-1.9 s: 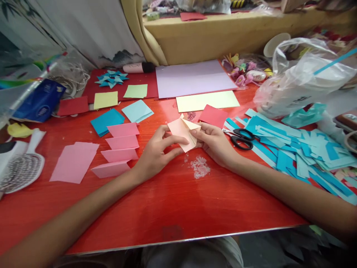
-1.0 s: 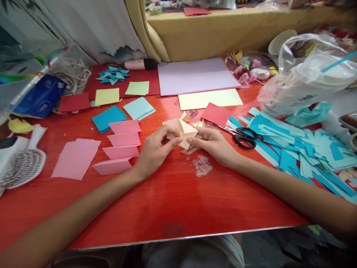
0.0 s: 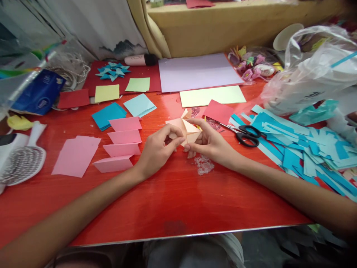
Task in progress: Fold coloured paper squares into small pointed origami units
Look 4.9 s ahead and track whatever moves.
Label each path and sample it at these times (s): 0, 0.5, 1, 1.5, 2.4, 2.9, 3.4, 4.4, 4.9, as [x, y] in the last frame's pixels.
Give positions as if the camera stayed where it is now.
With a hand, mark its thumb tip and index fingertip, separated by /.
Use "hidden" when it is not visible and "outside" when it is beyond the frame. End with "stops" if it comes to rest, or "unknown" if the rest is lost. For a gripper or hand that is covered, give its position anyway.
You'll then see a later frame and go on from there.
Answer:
peach origami paper: [185, 131] [186, 132] [186, 135] [187, 132] [186, 136] [187, 140] [189, 142] [190, 145] [192, 147]
left hand: [184, 138]/[181, 140] [181, 136]/[180, 135] [180, 137]/[182, 127] [181, 137]/[181, 136] [180, 135]/[180, 129] [181, 134]/[181, 130] [180, 134]/[185, 134] [185, 138]/[185, 136] [185, 139]/[186, 139]
right hand: [185, 146]/[184, 123] [186, 146]/[183, 120] [189, 135]/[185, 131] [184, 143]/[190, 154] [190, 133]/[190, 144] [193, 131]/[188, 130] stops

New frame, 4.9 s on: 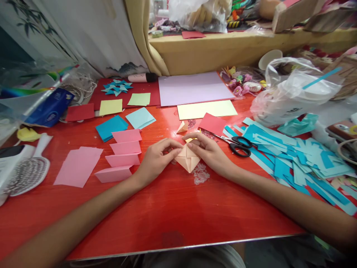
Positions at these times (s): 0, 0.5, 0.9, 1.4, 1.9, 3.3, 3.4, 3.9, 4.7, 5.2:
peach origami paper: [188, 157] [187, 159] [185, 157] [184, 159] [185, 159] [182, 146] [180, 147] [181, 146] [182, 146] [183, 148]
left hand: [181, 150]/[183, 150] [184, 153]/[185, 150] [181, 147]/[182, 151] [183, 149]/[181, 155] [183, 148]/[180, 155] [179, 147]/[178, 147] [176, 144]/[175, 144] [180, 147]/[177, 140] [173, 138]/[177, 139] [176, 141]/[181, 142]
right hand: [189, 144]/[182, 141] [186, 147]/[182, 142] [184, 151]/[181, 141] [183, 154]/[178, 142] [184, 153]/[180, 141] [185, 147]/[183, 147] [184, 148]/[183, 150] [185, 147]/[181, 149] [186, 145]/[183, 149] [187, 143]/[183, 149]

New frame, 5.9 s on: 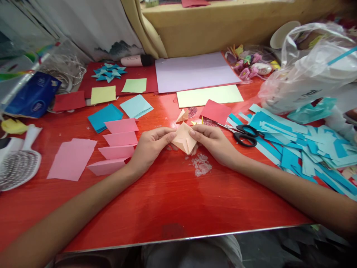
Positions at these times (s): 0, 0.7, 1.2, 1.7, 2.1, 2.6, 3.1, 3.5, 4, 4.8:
peach origami paper: [185, 138] [186, 145] [188, 153] [188, 158] [187, 142] [186, 139] [177, 133] [179, 147] [178, 139] [180, 139]
left hand: [178, 133]/[182, 133] [180, 139]/[177, 146] [184, 144]/[179, 147] [183, 143]/[179, 151] [183, 142]/[180, 132] [175, 135]/[179, 136] [174, 134]/[174, 123] [178, 139]/[188, 129] [177, 137]/[180, 129] [178, 140]/[182, 125]
right hand: [188, 132]/[182, 137] [185, 138]/[184, 145] [185, 145]/[187, 150] [185, 154]/[191, 159] [186, 135]/[186, 141] [191, 136]/[187, 134] [188, 138]/[186, 141] [183, 145]/[183, 148] [185, 137]/[184, 141] [184, 139]/[184, 145]

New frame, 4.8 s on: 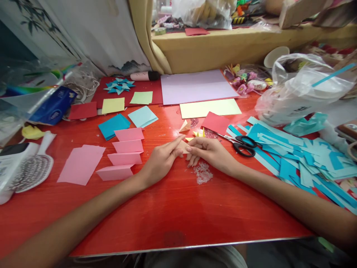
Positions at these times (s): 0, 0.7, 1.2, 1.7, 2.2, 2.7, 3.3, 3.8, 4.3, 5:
left hand: [182, 149]/[185, 135] [183, 148]/[187, 148] [181, 146]/[183, 143] [181, 145]/[181, 143] [180, 145]/[182, 143] [179, 146]/[185, 146] [184, 149]/[181, 142] [187, 152]/[186, 142] [186, 149]/[184, 155] [183, 149]/[187, 137]
right hand: [187, 148]/[187, 153] [190, 144]/[194, 149] [188, 146]/[191, 149] [191, 142]/[195, 148] [193, 142]/[191, 142] [193, 143]/[191, 143] [190, 147]/[192, 142] [186, 150]/[189, 153] [185, 154]/[190, 160] [187, 154]/[189, 164]

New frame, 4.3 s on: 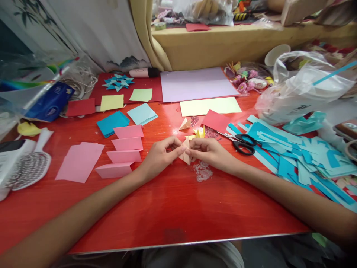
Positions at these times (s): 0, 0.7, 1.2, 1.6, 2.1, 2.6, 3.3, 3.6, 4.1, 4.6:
peach origami paper: [186, 150] [186, 150] [183, 146] [181, 144] [181, 147] [182, 143] [184, 145] [184, 150] [181, 154] [182, 149]
left hand: [187, 147]/[184, 153] [183, 147]/[187, 135] [187, 154]/[196, 142] [182, 142]/[182, 138] [183, 142]/[182, 141] [184, 144]/[182, 140] [185, 146]/[183, 148] [185, 147]/[181, 153] [182, 145]/[176, 156] [178, 139]/[180, 143]
right hand: [186, 152]/[191, 158] [188, 152]/[189, 162] [189, 151]/[187, 159] [187, 146]/[185, 141] [184, 155]/[178, 149] [187, 146]/[182, 143] [187, 146]/[187, 149] [187, 149]/[188, 153] [187, 152]/[186, 156] [188, 147]/[189, 151]

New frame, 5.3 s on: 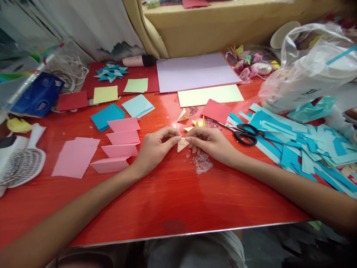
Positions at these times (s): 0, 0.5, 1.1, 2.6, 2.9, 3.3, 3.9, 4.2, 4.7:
peach origami paper: [182, 144] [184, 144] [184, 135] [150, 120] stops
pink paper square with centre fold: [124, 124] [124, 124] [124, 124] hidden [149, 108] [179, 149] [180, 147] [181, 145] [185, 149]
right hand: [188, 139]/[186, 144] [188, 139]/[186, 143] [187, 136]/[185, 142] [188, 132]/[186, 144] [189, 134]/[181, 132] [185, 139]/[177, 126] [185, 140]/[179, 129] [189, 132]/[188, 140] [189, 134]/[188, 142]

